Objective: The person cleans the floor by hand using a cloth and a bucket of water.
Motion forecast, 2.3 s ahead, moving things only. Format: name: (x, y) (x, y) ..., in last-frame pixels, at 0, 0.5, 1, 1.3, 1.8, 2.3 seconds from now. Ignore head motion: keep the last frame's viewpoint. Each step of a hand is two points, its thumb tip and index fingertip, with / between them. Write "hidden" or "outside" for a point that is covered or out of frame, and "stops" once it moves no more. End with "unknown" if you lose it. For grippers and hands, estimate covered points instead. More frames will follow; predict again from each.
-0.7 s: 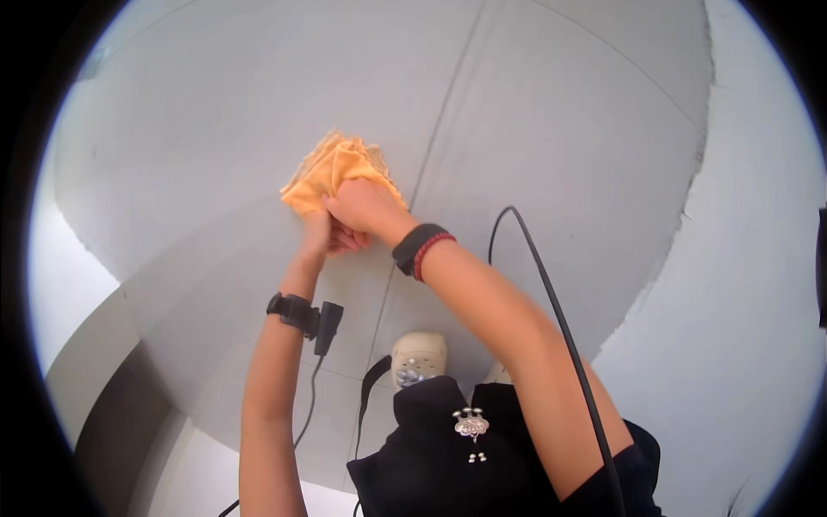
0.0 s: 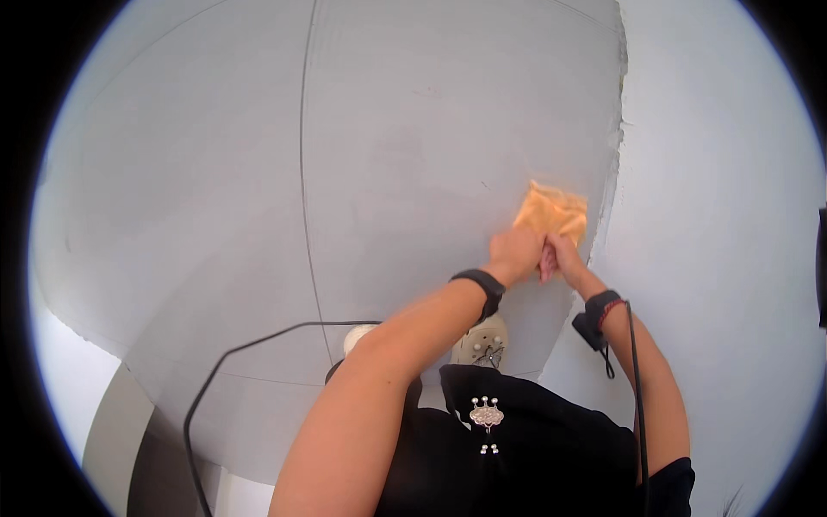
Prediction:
orange cleaning cloth: (552, 217) (541, 261) (536, 232) (537, 226) (423, 250) (364, 324)
left hand: (537, 233)/(523, 263) (526, 270)/(509, 291) (526, 244)/(513, 268) (520, 242)/(505, 251) (396, 267)/(398, 281) (365, 352)/(377, 357)
right hand: (542, 231)/(537, 263) (533, 268)/(521, 291) (532, 236)/(525, 267) (529, 230)/(517, 256) (405, 270)/(406, 291) (369, 351)/(374, 354)

